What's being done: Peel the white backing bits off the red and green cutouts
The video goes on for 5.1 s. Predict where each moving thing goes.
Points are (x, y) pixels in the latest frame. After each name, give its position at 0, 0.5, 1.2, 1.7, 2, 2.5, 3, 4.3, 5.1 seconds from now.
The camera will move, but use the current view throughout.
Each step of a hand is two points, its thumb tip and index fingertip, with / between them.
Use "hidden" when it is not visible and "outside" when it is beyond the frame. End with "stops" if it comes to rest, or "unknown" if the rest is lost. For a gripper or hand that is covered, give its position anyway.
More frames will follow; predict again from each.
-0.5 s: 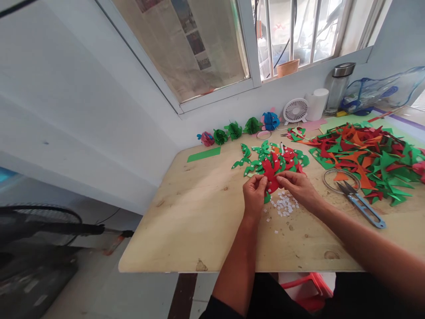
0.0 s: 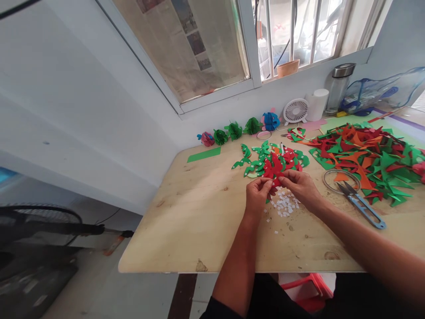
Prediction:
red paper cutout with white dots: (274, 175) (274, 175) (279, 169) stops

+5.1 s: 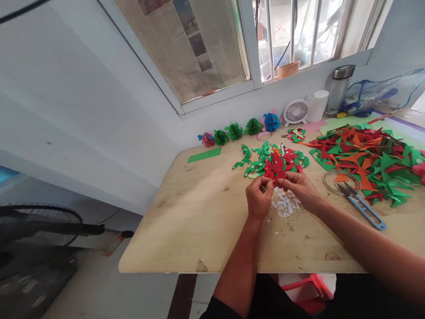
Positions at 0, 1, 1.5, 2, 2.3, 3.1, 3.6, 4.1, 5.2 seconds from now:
red paper cutout with white dots: (278, 171) (279, 170) (280, 169) (276, 171) (276, 171) (275, 172) (275, 172) (274, 173) (272, 178)
left hand: (271, 182)/(272, 184) (271, 185)/(273, 186) (275, 184)/(275, 183) (275, 182)/(272, 186) (276, 183)/(272, 185) (275, 187)/(273, 185) (277, 188)/(275, 187) (264, 181)/(261, 176) (266, 182)/(268, 184)
right hand: (277, 180)/(278, 185) (280, 176)/(281, 182) (280, 177)/(281, 182) (276, 180)/(276, 185) (277, 180)/(277, 186) (278, 178)/(280, 185) (277, 179)/(282, 186) (275, 181)/(275, 185) (272, 188)/(278, 194)

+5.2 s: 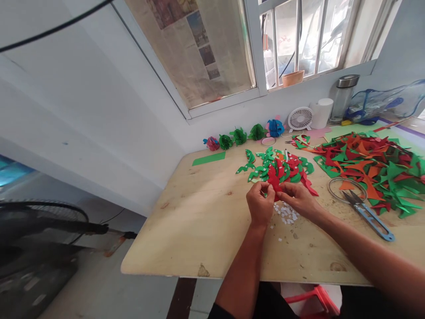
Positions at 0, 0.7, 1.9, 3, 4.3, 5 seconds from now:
red paper cutout with white dots: (276, 183) (278, 185) (278, 194) (279, 194) (279, 185) (279, 185)
right hand: (276, 194)/(282, 200) (279, 187)/(287, 195) (277, 192)/(281, 201) (277, 193)/(283, 201) (282, 184)/(285, 193) (282, 184)/(286, 193)

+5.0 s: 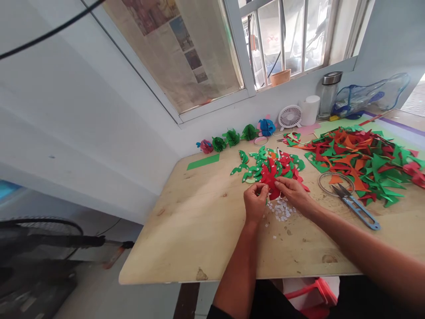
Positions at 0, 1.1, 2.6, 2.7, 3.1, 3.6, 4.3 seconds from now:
red paper cutout with white dots: (271, 183) (273, 182) (272, 181) (272, 181) (274, 184) (272, 175) (269, 175)
green paper cutout with white dots: (261, 197) (261, 197) (261, 197) (261, 197) (267, 191) stops
left hand: (267, 187)/(269, 188) (250, 182)/(253, 182) (257, 188)/(256, 187) (257, 187)/(255, 186) (264, 188)/(261, 185) (269, 189)/(266, 186) (271, 189)/(266, 190)
right hand: (273, 182)/(278, 191) (277, 182)/(281, 187) (275, 182)/(277, 185) (274, 183)/(276, 187) (272, 187)/(274, 191) (271, 189)/(270, 192) (271, 191)/(269, 194)

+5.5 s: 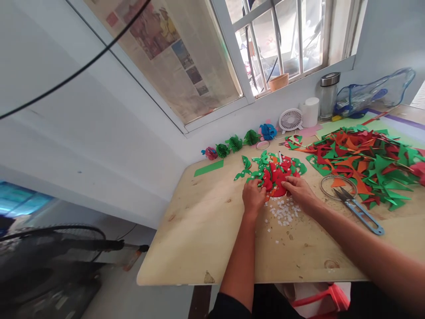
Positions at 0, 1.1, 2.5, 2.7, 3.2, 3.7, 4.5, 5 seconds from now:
red paper cutout with white dots: (277, 183) (278, 182) (273, 191) stops
left hand: (264, 190)/(265, 184) (277, 193)/(274, 191) (269, 192)/(267, 195) (272, 191)/(268, 194) (272, 188)/(269, 192) (272, 187)/(269, 192) (272, 187)/(269, 189) (271, 186)/(269, 188)
right hand: (280, 184)/(284, 188) (279, 181)/(281, 185) (274, 190)/(274, 194) (274, 190)/(273, 195) (273, 190)/(275, 194) (274, 190)/(277, 195) (273, 188)/(279, 195) (271, 189)/(276, 193)

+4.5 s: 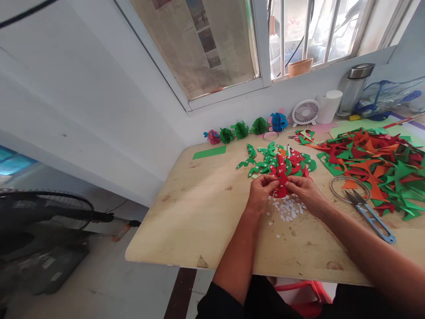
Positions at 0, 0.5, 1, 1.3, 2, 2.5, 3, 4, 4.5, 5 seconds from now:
left hand: (282, 180)/(277, 182) (281, 180)/(277, 182) (281, 178)/(276, 181) (282, 180)/(278, 181) (279, 179)/(278, 180) (281, 180)/(279, 181) (282, 180)/(280, 174) (283, 182)/(284, 175) stops
right hand: (283, 182)/(287, 190) (281, 182)/(284, 188) (284, 181)/(288, 179) (287, 182)/(289, 182) (285, 178)/(285, 183) (286, 178)/(287, 180) (286, 178)/(286, 179) (288, 176)/(290, 173) (289, 176)/(287, 170) (289, 177)/(286, 170)

